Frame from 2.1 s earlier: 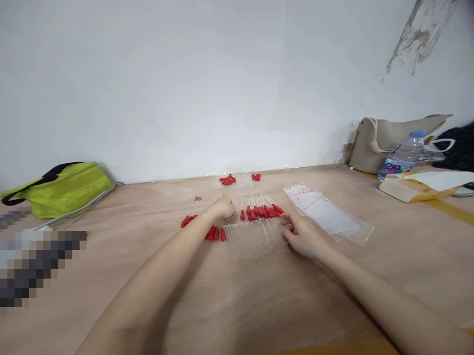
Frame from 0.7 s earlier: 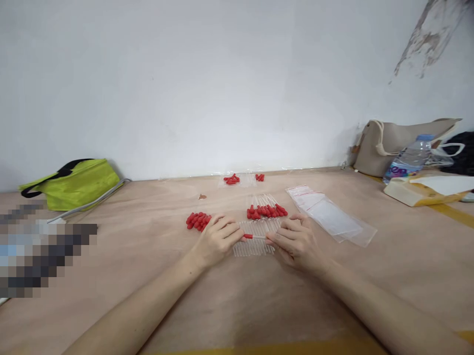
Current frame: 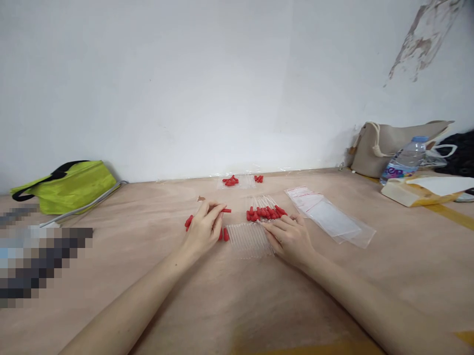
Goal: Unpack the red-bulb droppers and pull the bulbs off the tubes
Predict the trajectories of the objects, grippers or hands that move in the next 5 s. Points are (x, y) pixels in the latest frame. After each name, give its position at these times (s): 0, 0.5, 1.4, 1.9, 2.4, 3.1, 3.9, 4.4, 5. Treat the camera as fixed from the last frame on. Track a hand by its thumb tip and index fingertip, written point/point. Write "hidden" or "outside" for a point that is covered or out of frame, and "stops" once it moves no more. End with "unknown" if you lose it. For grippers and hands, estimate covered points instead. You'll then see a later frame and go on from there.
red rubber dropper bulb: (226, 210) (233, 219) hidden hidden hidden hidden hidden hidden hidden
red rubber dropper bulb: hidden hidden hidden hidden (248, 207) (241, 253) (239, 250) (188, 206) (185, 215)
clear dropper tube: hidden hidden hidden hidden (255, 196) (256, 253) (252, 250) (261, 225) hidden
red rubber dropper bulb: hidden hidden (293, 216) (289, 225) stops
left hand: (223, 215)/(231, 206) (231, 225)/(233, 218) (250, 210)/(246, 214) (255, 210)/(248, 216) (246, 211)/(243, 214) (244, 259)/(242, 246) (232, 247)/(235, 248) (189, 207)/(187, 201) (197, 212)/(195, 213)
right hand: (268, 230)/(261, 227) (255, 248)/(259, 231) (294, 217)/(298, 224) (289, 219)/(293, 228) (292, 214)/(291, 214) (260, 254)/(256, 253) (263, 253)/(259, 252) (266, 232)/(258, 227) (252, 244)/(258, 235)

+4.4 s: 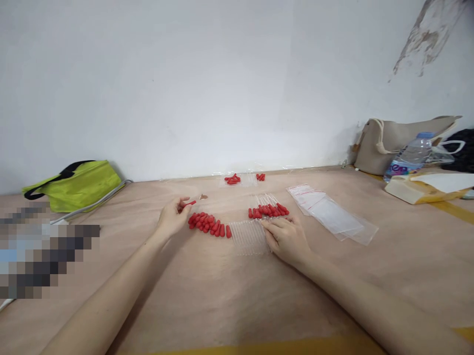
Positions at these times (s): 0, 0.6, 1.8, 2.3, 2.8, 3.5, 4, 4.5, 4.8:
red rubber dropper bulb: hidden hidden hidden (230, 222) (246, 241) (246, 250) (208, 216) (206, 211) (204, 206)
clear dropper tube: hidden hidden hidden (241, 210) (260, 239) (258, 251) (291, 212) (284, 220) hidden
left hand: (191, 205)/(190, 199) (200, 210)/(198, 211) (260, 207)/(261, 208) (226, 233)/(231, 228) (237, 251)/(246, 250) (246, 251)/(245, 250) (205, 219)/(211, 212) (207, 218)/(202, 214) (204, 209)/(200, 205)
right hand: (267, 229)/(259, 224) (254, 240)/(259, 232) (294, 214)/(296, 214) (289, 212)/(294, 227) (269, 242)/(261, 230) (266, 249)/(265, 250) (293, 211)/(291, 216) (292, 223)/(288, 224) (293, 231)/(286, 226)

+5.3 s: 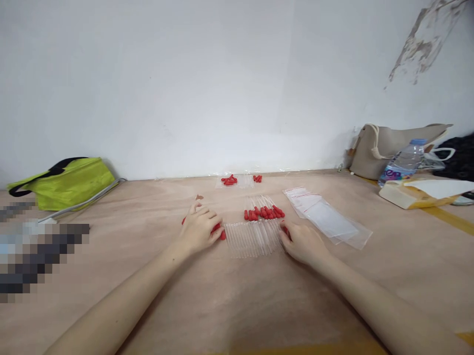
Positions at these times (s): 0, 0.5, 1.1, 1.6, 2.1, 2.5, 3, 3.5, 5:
red rubber dropper bulb: (246, 215) (246, 215) (233, 207) (239, 258) (236, 258) (233, 262) (196, 222) hidden hidden
clear dropper tube: hidden hidden (241, 195) (255, 256) (247, 258) (246, 261) (273, 223) hidden hidden
left hand: (222, 226)/(219, 228) (239, 218)/(237, 217) (231, 212)/(232, 208) (227, 263)/(231, 263) (237, 262)/(240, 256) (228, 260)/(231, 265) (198, 226)/(201, 216) (218, 235)/(215, 231) (253, 213)/(246, 219)
right hand: (284, 231)/(283, 233) (285, 223)/(287, 232) (284, 218)/(283, 225) (260, 254)/(251, 243) (257, 258)/(253, 258) (261, 258)/(258, 260) (280, 227)/(273, 227) (264, 232)/(265, 230) (294, 209)/(295, 223)

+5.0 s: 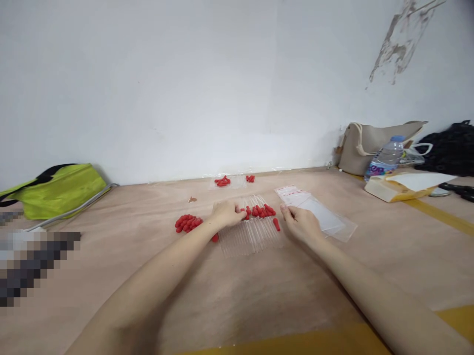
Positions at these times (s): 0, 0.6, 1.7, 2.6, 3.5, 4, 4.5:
red rubber dropper bulb: (243, 211) (226, 242) (194, 232) (204, 234) hidden hidden hidden
clear dropper tube: hidden (241, 238) (260, 220) hidden hidden hidden hidden
red rubber dropper bulb: hidden (226, 223) (226, 223) (226, 223) (226, 223) (224, 216) (222, 210)
clear dropper tube: hidden (233, 212) (233, 212) (233, 212) (233, 212) (234, 212) (231, 199)
left hand: (245, 212)/(238, 218) (219, 245)/(220, 243) (197, 236)/(201, 235) (204, 238)/(207, 231) (263, 255)/(254, 236) (234, 217)/(227, 222) (228, 212)/(224, 219)
right hand: (283, 207)/(285, 221) (252, 245)/(246, 229) (265, 226)/(262, 228) (246, 247)/(249, 230) (280, 213)/(279, 216) (280, 213)/(284, 221) (278, 210)/(278, 210)

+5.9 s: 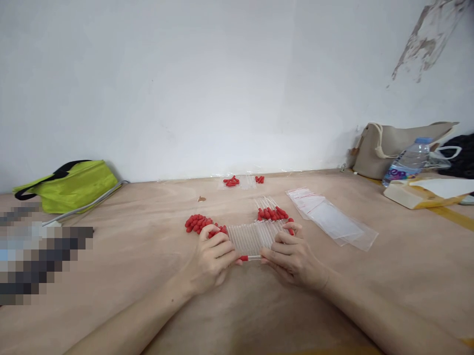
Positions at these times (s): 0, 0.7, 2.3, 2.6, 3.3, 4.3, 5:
red rubber dropper bulb: (243, 258) (204, 210) hidden hidden hidden hidden hidden
clear dropper tube: (255, 257) (265, 216) hidden hidden hidden hidden hidden
red rubber dropper bulb: hidden hidden hidden hidden (237, 243) (223, 229) (228, 232)
clear dropper tube: hidden hidden hidden hidden (251, 236) (259, 221) hidden
left hand: (240, 257)/(239, 259) (200, 214)/(208, 208) unknown
right hand: (266, 258)/(265, 258) (276, 225)/(266, 217) (262, 279)/(279, 259) (258, 270)/(277, 255) (263, 250)/(258, 225) (271, 226)/(264, 223) (248, 255)/(251, 241)

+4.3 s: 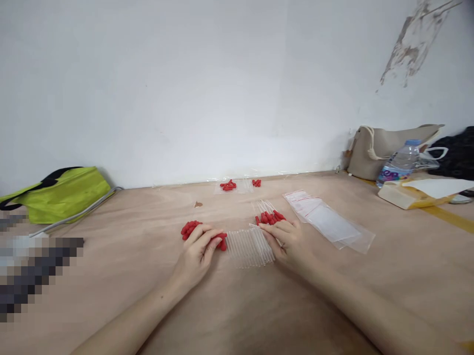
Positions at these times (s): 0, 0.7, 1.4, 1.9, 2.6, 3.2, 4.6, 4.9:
red rubber dropper bulb: (258, 220) (258, 220) (258, 220) (258, 220) (258, 215) (243, 258) (177, 215) (190, 220)
clear dropper tube: hidden hidden hidden hidden hidden (258, 254) (277, 224) (278, 230)
left hand: (215, 237)/(222, 230) (225, 244)/(227, 235) (244, 268)/(245, 246) (251, 232)/(249, 234) (260, 217)/(256, 221) (235, 262)/(239, 256) (181, 220)/(174, 214) (193, 225)/(189, 221)
right hand: (270, 231)/(262, 228) (246, 262)/(250, 247) (273, 233)/(268, 231) (288, 231)/(301, 240) (292, 220)/(302, 234) (264, 254)/(255, 248) (287, 229)/(280, 229) (284, 234)/(279, 235)

